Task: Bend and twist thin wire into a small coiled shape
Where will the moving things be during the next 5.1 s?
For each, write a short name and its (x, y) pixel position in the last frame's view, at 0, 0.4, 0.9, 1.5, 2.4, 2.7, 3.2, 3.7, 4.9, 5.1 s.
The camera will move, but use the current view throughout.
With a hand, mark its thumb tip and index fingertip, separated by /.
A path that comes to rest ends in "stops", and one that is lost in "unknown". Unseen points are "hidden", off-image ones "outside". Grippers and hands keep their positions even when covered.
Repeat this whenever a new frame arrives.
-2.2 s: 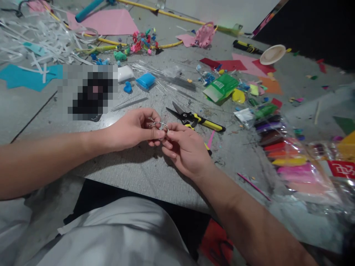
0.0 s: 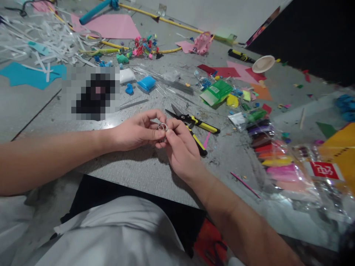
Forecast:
small coiled silver wire piece: (161, 129) (160, 126) (159, 123) (158, 130) (166, 139) (163, 144) (161, 148) (154, 146) (160, 125) (161, 126)
left hand: (171, 135)/(163, 126) (173, 133)/(162, 129) (171, 129)/(160, 125) (173, 129)/(164, 132) (174, 133)/(167, 134) (173, 141)/(164, 141) (171, 146)/(162, 145) (173, 148)/(154, 147) (170, 135)/(160, 129) (167, 137)/(163, 125)
right hand: (163, 126)/(163, 134) (162, 125)/(164, 134) (168, 128)/(165, 131) (160, 128)/(165, 128) (165, 132)/(171, 131) (163, 139)/(170, 137) (163, 140)/(164, 142) (167, 142)/(156, 143) (164, 127)/(167, 132) (161, 126)/(165, 132)

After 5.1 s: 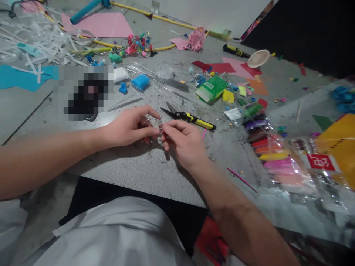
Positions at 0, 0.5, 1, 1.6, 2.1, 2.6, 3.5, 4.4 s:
small coiled silver wire piece: (155, 124) (156, 126) (151, 142) (156, 126) (153, 126) (157, 127) (157, 124) (157, 122)
left hand: (162, 135)/(158, 123) (160, 134)/(159, 129) (163, 156)/(155, 145) (161, 138)/(162, 125) (91, 96)/(83, 82) unknown
right hand: (155, 125)/(159, 130) (154, 125)/(161, 131) (151, 146)/(160, 149) (153, 126)/(168, 121) (152, 125)/(163, 125) (156, 124)/(166, 123) (161, 126)/(169, 122) (159, 123)/(158, 123)

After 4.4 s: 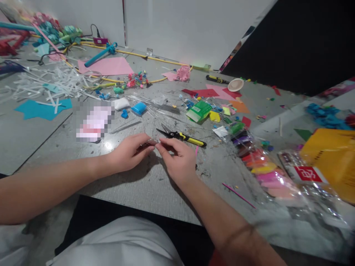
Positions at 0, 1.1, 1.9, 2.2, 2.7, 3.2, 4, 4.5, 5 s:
small coiled silver wire piece: (154, 143) (151, 147) (151, 147) (151, 147) (151, 144) (153, 147) (152, 149) (153, 149) (154, 153)
left hand: (153, 147)/(153, 150) (155, 152)/(145, 157) (155, 151)/(144, 154) (156, 155)/(147, 157) (154, 149)/(145, 154) (150, 147)/(157, 145) (158, 158)/(156, 152) (160, 160)/(156, 154) (161, 161)/(153, 156)
right hand: (155, 144)/(155, 144) (151, 151)/(156, 151) (151, 147)/(156, 147) (152, 150)/(154, 151) (152, 146)/(157, 147) (156, 147)/(153, 146) (156, 154)/(160, 154) stops

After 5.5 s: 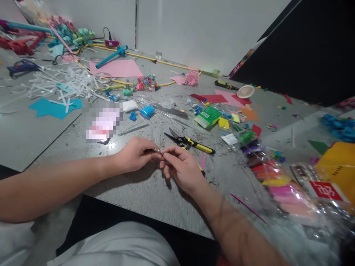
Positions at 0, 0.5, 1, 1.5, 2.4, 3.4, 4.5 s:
small coiled silver wire piece: (158, 151) (158, 151) (156, 150) (155, 143) (146, 128) (144, 127) (156, 143)
yellow and black pliers: (187, 145) (187, 145) (187, 145) (183, 146) (177, 147) (176, 147) (182, 147)
left hand: (163, 155)/(154, 162) (162, 158)/(158, 159) (165, 160)/(159, 158) (165, 150)/(158, 147) (158, 134)/(149, 135) (158, 132)/(149, 134) (164, 143)/(149, 140)
right hand: (159, 154)/(162, 156) (158, 154)/(160, 155) (168, 154)/(170, 152) unknown

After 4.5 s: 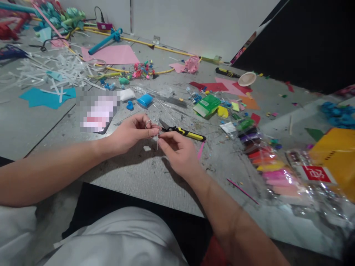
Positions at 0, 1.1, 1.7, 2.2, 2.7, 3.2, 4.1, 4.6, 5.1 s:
small coiled silver wire piece: (154, 131) (156, 138) (155, 137) (157, 144) (156, 146) (156, 138) (151, 138) (157, 141) (161, 146)
left hand: (162, 131)/(147, 129) (163, 138)/(156, 130) (164, 140)/(158, 137) (163, 147)/(159, 146) (161, 150)/(157, 147) (162, 135)/(154, 132) (160, 133)/(154, 132) (163, 140)/(155, 139) (164, 144)/(157, 143)
right hand: (156, 140)/(156, 141) (162, 139)/(158, 141) (161, 141)/(159, 142) (155, 146)/(159, 148) (153, 149)/(161, 153) (162, 138)/(160, 136) (171, 137)/(167, 135) (159, 145)/(157, 137) (163, 143)/(158, 141)

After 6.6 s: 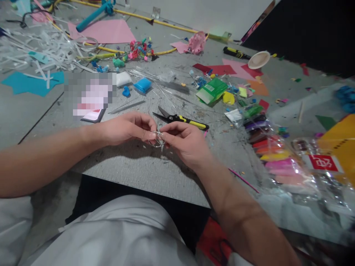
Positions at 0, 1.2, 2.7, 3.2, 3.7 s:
small coiled silver wire piece: (158, 140) (157, 138) (156, 130) stops
left hand: (161, 140)/(154, 136) (160, 138)/(153, 133) (162, 131)/(153, 128) (162, 132)/(149, 128) (166, 131)/(157, 129)
right hand: (153, 136)/(160, 133) (154, 133)/(159, 131) (159, 126)/(159, 131) (158, 127)/(159, 131) (162, 127)/(157, 132)

